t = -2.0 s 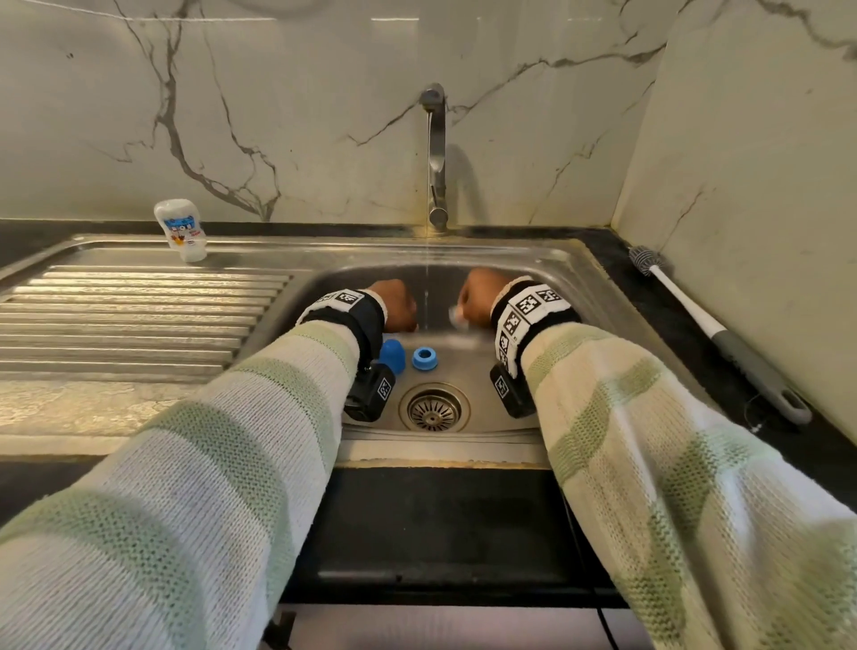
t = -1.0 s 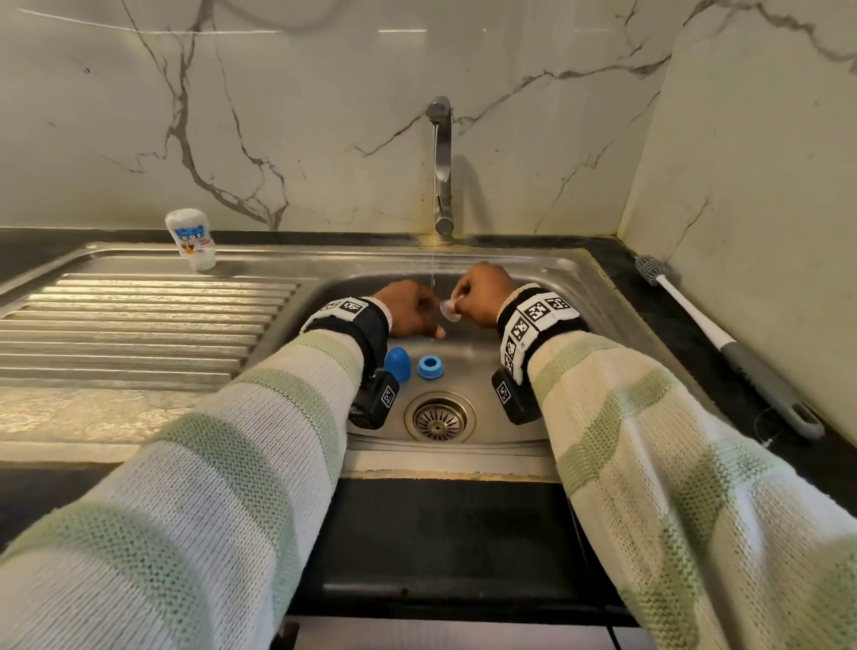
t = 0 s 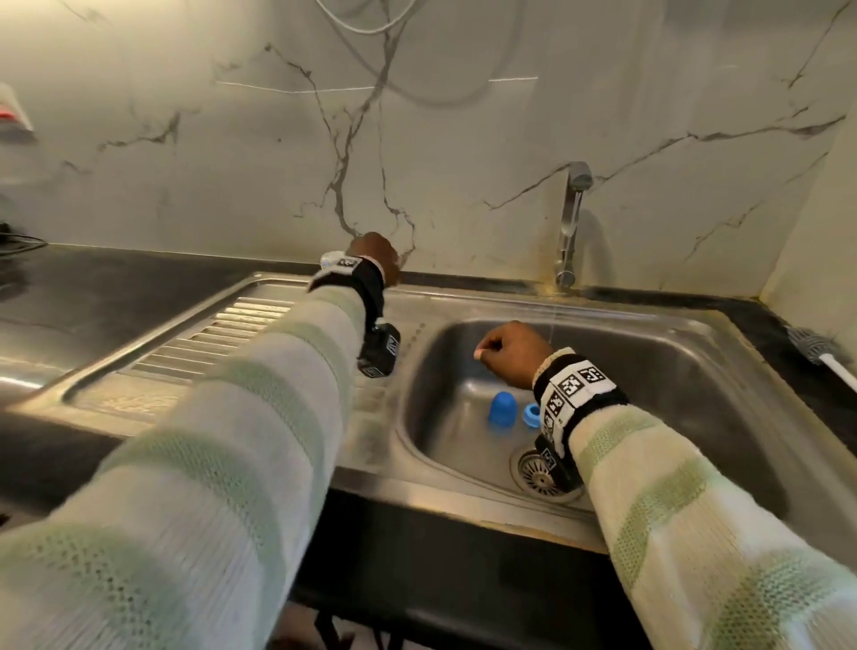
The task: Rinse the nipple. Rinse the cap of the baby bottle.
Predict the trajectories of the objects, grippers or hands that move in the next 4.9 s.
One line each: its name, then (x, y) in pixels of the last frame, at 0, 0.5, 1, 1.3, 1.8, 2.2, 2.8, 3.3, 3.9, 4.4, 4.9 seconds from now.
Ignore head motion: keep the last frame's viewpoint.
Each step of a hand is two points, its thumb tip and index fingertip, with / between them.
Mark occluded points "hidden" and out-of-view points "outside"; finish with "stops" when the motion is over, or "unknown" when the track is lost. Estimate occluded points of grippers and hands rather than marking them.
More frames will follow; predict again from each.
blue bottle screw ring: (533, 414) (533, 414) (533, 414) (533, 414) (533, 414) (533, 414) (533, 414) (524, 437) (546, 361) (541, 331) (548, 316)
left hand: (401, 275)/(393, 268) (369, 285)/(367, 284) (370, 291)/(369, 295) (371, 299)/(366, 304) (397, 287)/(394, 270) (536, 348)/(521, 337) (540, 416)/(525, 398) (532, 443)/(521, 419) (542, 365)/(536, 370) (545, 351)/(536, 323) (543, 330)/(543, 302)
right hand: (480, 352)/(479, 358) (467, 366)/(468, 376) (470, 368)/(471, 377) (472, 370)/(473, 378) (481, 379)/(486, 388) (565, 385)/(576, 388) (560, 381)/(577, 391) (556, 384)/(572, 392) (559, 366)/(555, 376) (556, 338)/(548, 342) (554, 332)/(553, 321)

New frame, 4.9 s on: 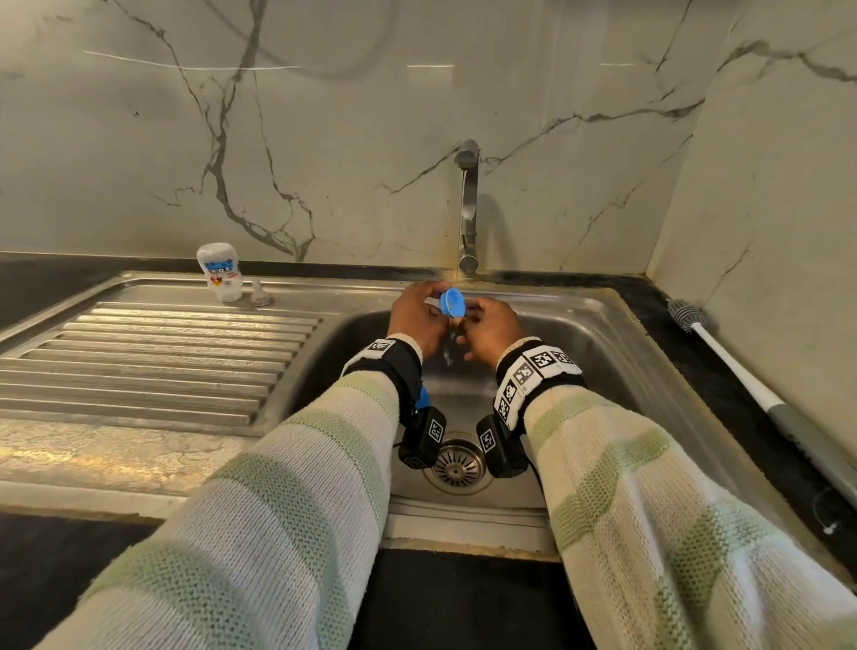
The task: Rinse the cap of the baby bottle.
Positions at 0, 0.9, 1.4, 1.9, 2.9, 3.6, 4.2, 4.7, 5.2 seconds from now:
blue bottle screw ring: (453, 303) (465, 311) (449, 307) (456, 307) (452, 321) (456, 321) (456, 312) stops
left hand: (448, 318)/(447, 289) (454, 331)/(465, 325) (440, 307)/(448, 310) (439, 321)/(452, 306) (443, 306)/(446, 318) (449, 313)/(450, 320) stops
right hand: (458, 319)/(457, 307) (459, 315)/(464, 318) (456, 308)/(451, 327) (457, 316)/(453, 313) (459, 314)/(458, 315) (462, 315)/(461, 309) (453, 315)/(456, 301) stops

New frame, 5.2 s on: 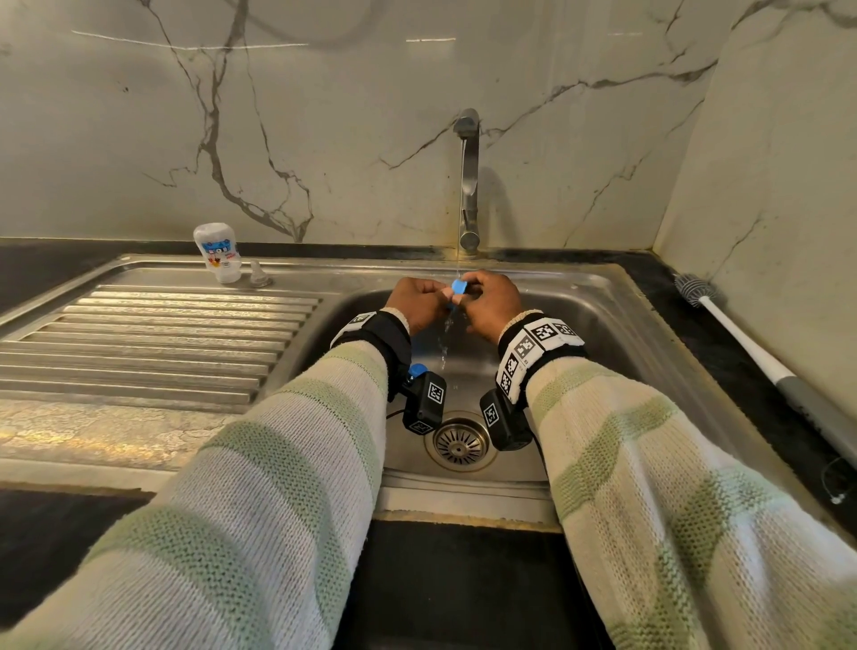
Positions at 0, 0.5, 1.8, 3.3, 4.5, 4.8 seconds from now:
blue bottle screw ring: (458, 288) (459, 288) (456, 286) (428, 291) (433, 300) (443, 311)
left hand: (450, 289)/(455, 299) (462, 292)/(458, 297) (436, 285)/(446, 272) (439, 298)/(422, 284) (443, 313)/(425, 294) (442, 322)/(433, 303)
right hand: (449, 296)/(457, 281) (461, 306)/(459, 282) (445, 293)/(454, 294) (464, 314)/(475, 336) (482, 316)/(481, 323) (478, 331)/(479, 334)

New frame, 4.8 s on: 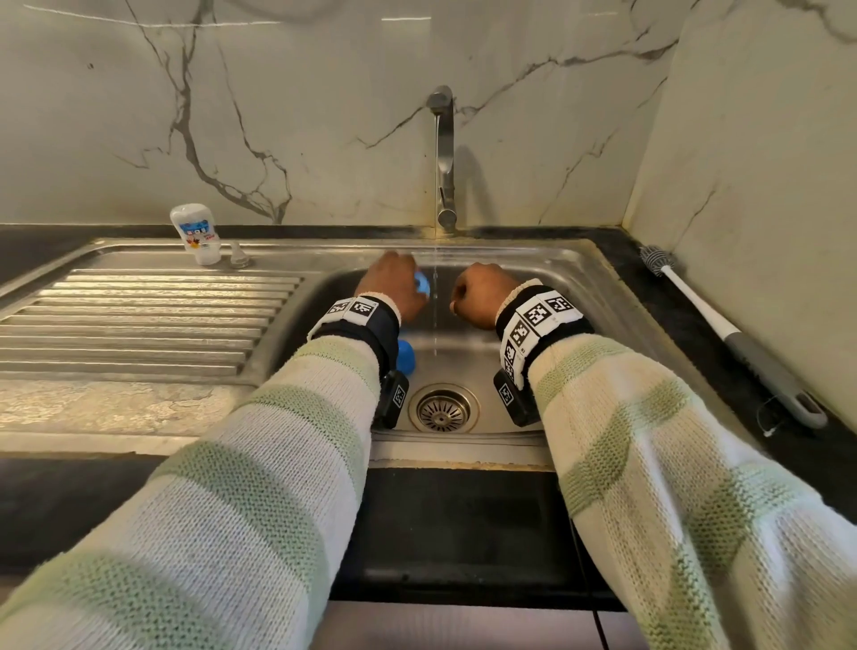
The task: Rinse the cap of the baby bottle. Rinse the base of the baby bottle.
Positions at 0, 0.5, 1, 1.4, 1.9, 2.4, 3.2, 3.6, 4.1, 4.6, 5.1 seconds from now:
blue bottle screw ring: (422, 284) (422, 283) (431, 276) (428, 298) (421, 314) (420, 293) (417, 300) (416, 304) (355, 209) (277, 247) (274, 259)
left hand: (422, 295)/(412, 277) (428, 295)/(417, 289) (434, 290)/(423, 276) (431, 311)/(418, 298) (423, 326)/(409, 311) (418, 301)/(405, 285) (414, 333)/(399, 321) (417, 306)/(402, 302) (358, 215)/(347, 200) (270, 252)/(273, 240) (272, 264)/(279, 253)
right hand: (456, 302)/(456, 306) (464, 301)/(462, 300) (460, 305)/(459, 311) (453, 321)/(457, 323) (451, 322)/(454, 323) (451, 320)/(453, 322) (448, 325)/(452, 329) (438, 327)/(444, 331) (375, 316)/(384, 328) (372, 328)/(376, 336) (372, 328)/(377, 336)

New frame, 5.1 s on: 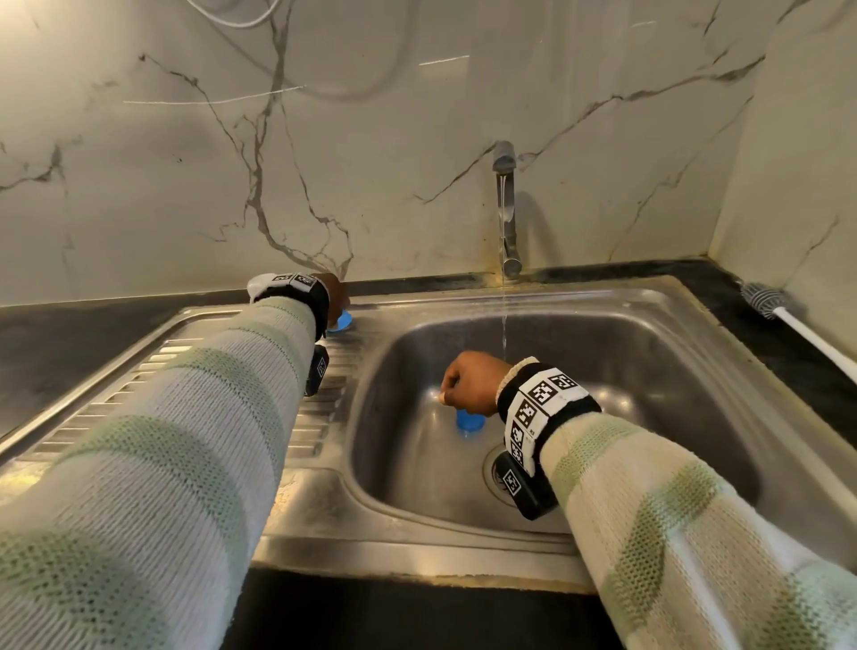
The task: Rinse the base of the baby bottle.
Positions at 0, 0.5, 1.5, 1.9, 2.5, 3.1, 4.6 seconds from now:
blue dome bottle cap: (470, 418) (470, 418) (504, 356) (501, 319) (507, 319) stops
left hand: (341, 327)/(345, 314) (395, 295)/(386, 293) (505, 352)/(492, 345) (497, 330)/(486, 311) (504, 327)/(493, 312) (498, 322)/(492, 320) (503, 329)/(495, 316)
right hand: (445, 394)/(449, 400) (474, 394)/(488, 395) (518, 359)/(530, 365) (520, 324)/(514, 325) (521, 317)/(518, 319) (523, 330)/(513, 318) (518, 326)/(519, 316)

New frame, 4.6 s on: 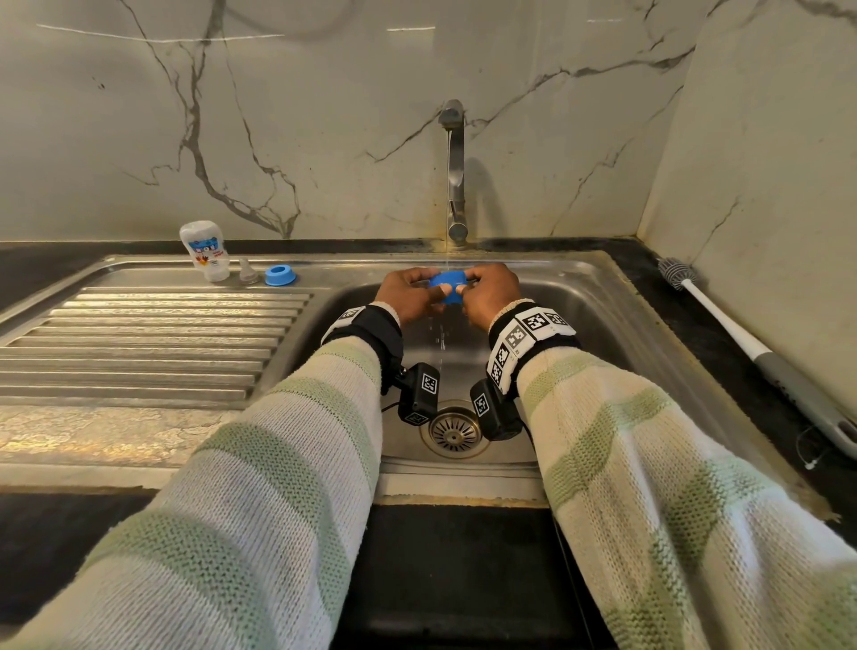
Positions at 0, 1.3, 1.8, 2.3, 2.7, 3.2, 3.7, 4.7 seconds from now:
blue dome bottle cap: (449, 285) (448, 283) (451, 288) (447, 293) (439, 295) (456, 277) (460, 272) (455, 300)
left hand: (445, 289)/(438, 277) (441, 276)/(438, 280) (443, 278)/(439, 289) (433, 282)/(436, 294) (413, 265)/(428, 291) (423, 268)/(438, 290) (418, 275)/(430, 287) (420, 289)/(433, 296)
right hand: (459, 286)/(461, 278) (457, 283)/(455, 279) (455, 284)/(455, 280) (445, 282)/(453, 290) (430, 292)/(446, 287) (447, 292)/(461, 268) (443, 281)/(464, 269) (446, 308)/(461, 297)

